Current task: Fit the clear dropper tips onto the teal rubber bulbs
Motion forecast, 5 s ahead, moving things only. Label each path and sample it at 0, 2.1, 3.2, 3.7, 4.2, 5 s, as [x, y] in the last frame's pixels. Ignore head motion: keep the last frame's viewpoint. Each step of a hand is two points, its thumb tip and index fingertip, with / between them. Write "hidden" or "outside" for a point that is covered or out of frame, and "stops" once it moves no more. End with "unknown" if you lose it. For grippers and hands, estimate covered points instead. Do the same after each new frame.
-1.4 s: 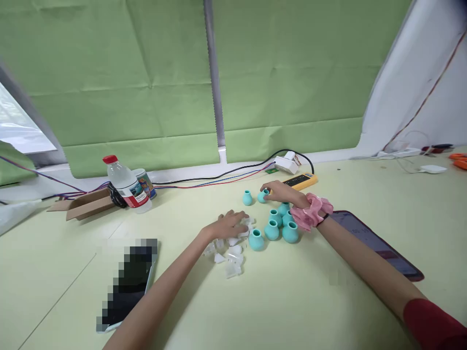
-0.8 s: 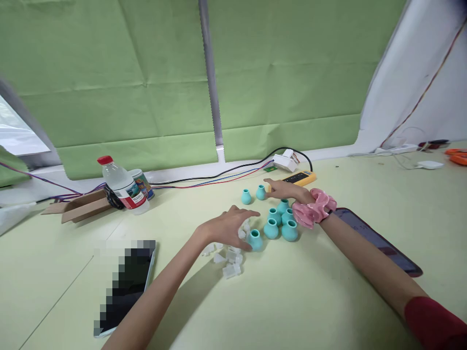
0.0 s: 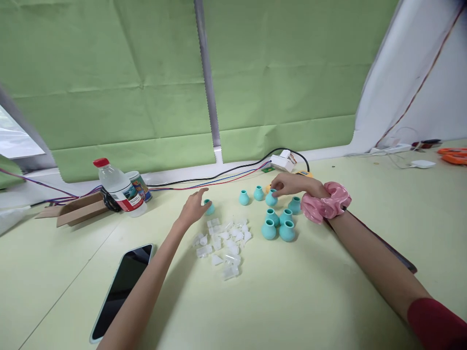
teal rubber bulb: [287, 231] hidden [285, 218] stops
teal rubber bulb: [272, 217] [227, 194] stops
pile of clear dropper parts: [225, 245] [225, 245] [229, 245] [228, 246] [230, 241] [225, 232]
left hand: [211, 202]/[210, 191] [231, 193]/[231, 182] [249, 287]/[244, 245] [233, 261]/[231, 233] [230, 256]/[233, 234] [240, 254]/[243, 243]

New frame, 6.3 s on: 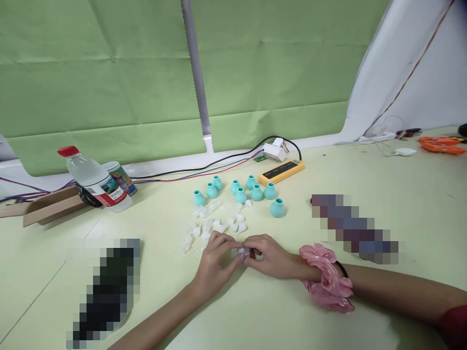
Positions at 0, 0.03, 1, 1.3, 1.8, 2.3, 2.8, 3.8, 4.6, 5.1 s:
teal rubber bulb: [277, 208] [277, 208] [277, 208] [277, 208] [277, 208] [266, 222] [252, 241] [223, 263] [220, 263] [222, 269]
clear plastic dropper barrel: [243, 252] [243, 252] [244, 253] [240, 252] [236, 264] [234, 249] [241, 259] [245, 251] [245, 265] [247, 261]
left hand: [242, 254]/[246, 250] [242, 254]/[247, 250] [233, 264]/[250, 252] [242, 258]/[243, 241] [248, 269]/[237, 280] [242, 253]/[243, 258] [247, 266]/[251, 257] [240, 277]/[239, 265] [243, 279]/[234, 257] [243, 278]/[242, 261]
right hand: [243, 257]/[249, 262] [243, 257]/[248, 263] [245, 257]/[255, 263] [243, 258]/[237, 252] [245, 264]/[233, 262] [255, 223]/[252, 200] [254, 244]/[252, 239] [253, 261]/[248, 251] [258, 269]/[245, 263] [247, 271]/[238, 261]

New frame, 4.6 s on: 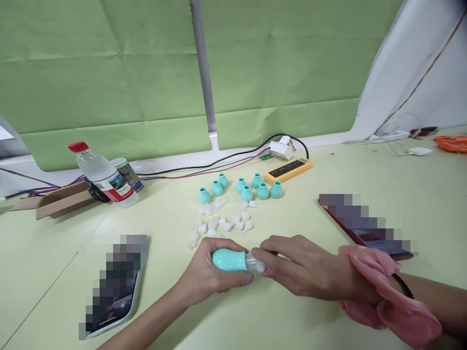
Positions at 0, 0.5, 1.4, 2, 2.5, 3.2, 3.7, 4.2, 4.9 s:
teal rubber bulb: [229, 261] [231, 266] [228, 263] [228, 264] [228, 264] [229, 266] [180, 199] [170, 213] [168, 213]
clear plastic dropper barrel: [255, 263] [257, 259] [241, 251] [240, 252] [240, 252] [239, 254] [173, 190] [163, 204] [161, 203]
translucent pointed dropper tip: hidden [249, 226] [246, 229] [250, 244] [248, 244] [247, 245] [167, 184] [161, 199] [158, 198]
left hand: [253, 277]/[242, 255] [253, 276]/[251, 259] [245, 258]/[243, 268] [246, 259]/[241, 273] [246, 258]/[248, 263] [247, 259]/[242, 274] [178, 194]/[176, 188] [174, 205]/[155, 191] [223, 243]/[236, 228]
right hand: [268, 268]/[255, 261] [258, 269]/[248, 259] [255, 232]/[247, 228] [253, 250]/[246, 242] [251, 247]/[245, 242] [247, 252]/[241, 247] [250, 251]/[242, 248] [251, 244]/[240, 236] [251, 238]/[244, 234]

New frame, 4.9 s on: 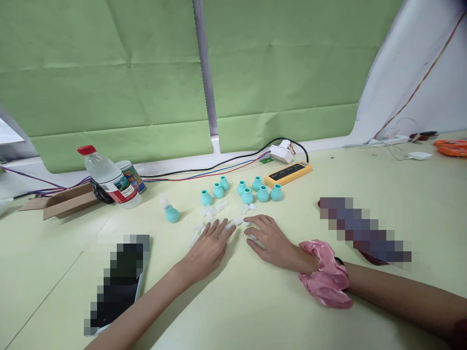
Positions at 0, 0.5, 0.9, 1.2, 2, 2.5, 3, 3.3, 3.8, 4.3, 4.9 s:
left hand: [224, 244]/[236, 230] [227, 241]/[230, 221] [220, 229]/[227, 216] [173, 230]/[166, 232] [230, 243]/[236, 233] [219, 234]/[219, 218] [231, 249]/[235, 227] [219, 238]/[221, 222] [229, 245]/[231, 235] [237, 253]/[237, 250] [237, 254]/[237, 247]
right hand: [251, 239]/[245, 235] [245, 241]/[240, 217] [240, 245]/[230, 227] [241, 245]/[234, 235] [246, 231]/[245, 229] [245, 228]/[245, 231] [240, 234]/[230, 226] [242, 231]/[239, 233] [243, 231]/[241, 233] [242, 235]/[240, 235] [242, 243]/[242, 246]

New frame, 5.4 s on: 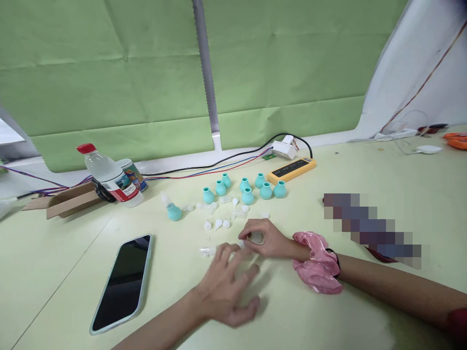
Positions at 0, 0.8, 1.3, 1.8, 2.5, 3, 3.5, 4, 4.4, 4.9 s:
clear plastic dropper barrel: [235, 245] [229, 241] [230, 327] [237, 261] [243, 256] [238, 255] [239, 256] [241, 248] [240, 252] [245, 257]
left hand: [258, 295]/[260, 270] [225, 247]/[231, 234] [219, 329]/[224, 325] [232, 265]/[229, 271] [238, 262]/[232, 272] [239, 260]/[229, 271] [240, 259]/[230, 272] [241, 254]/[243, 248] [247, 258]/[245, 251] [248, 268]/[250, 249]
right hand: [247, 241]/[241, 242] [249, 259]/[247, 256] [249, 248]/[247, 254] [248, 251]/[243, 249] [247, 255]/[242, 257] [245, 258]/[242, 256] [244, 257]/[245, 260] [245, 254]/[237, 246] [248, 254]/[240, 253] [254, 257]/[245, 258]

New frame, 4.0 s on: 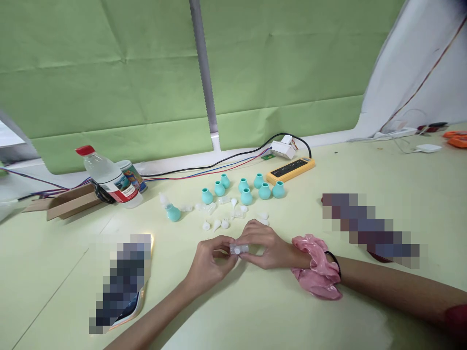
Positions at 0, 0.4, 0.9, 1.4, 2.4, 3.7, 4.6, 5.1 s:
teal rubber bulb: [265, 192] [265, 192] [265, 192] [265, 192] [267, 190] [271, 268] [266, 226] [265, 239]
clear plastic dropper barrel: [239, 249] [237, 253] [241, 258] [245, 273] [239, 274] [239, 270] [242, 219] [239, 238]
translucent pointed dropper tip: hidden hidden hidden hidden [214, 225] [214, 225] [215, 225] [222, 231]
left hand: [238, 255]/[240, 249] [244, 260]/[242, 252] [244, 269]/[247, 251] [248, 290]/[253, 266] [245, 296]/[243, 270] [236, 285]/[247, 267] [213, 230]/[216, 218] [223, 235]/[229, 227]
right hand: [242, 255]/[234, 247] [245, 256]/[237, 254] [250, 258]/[241, 259] [259, 273]/[247, 280] [264, 191]/[268, 186] [260, 267]/[253, 266] [250, 235]/[247, 229] [250, 250]/[243, 235]

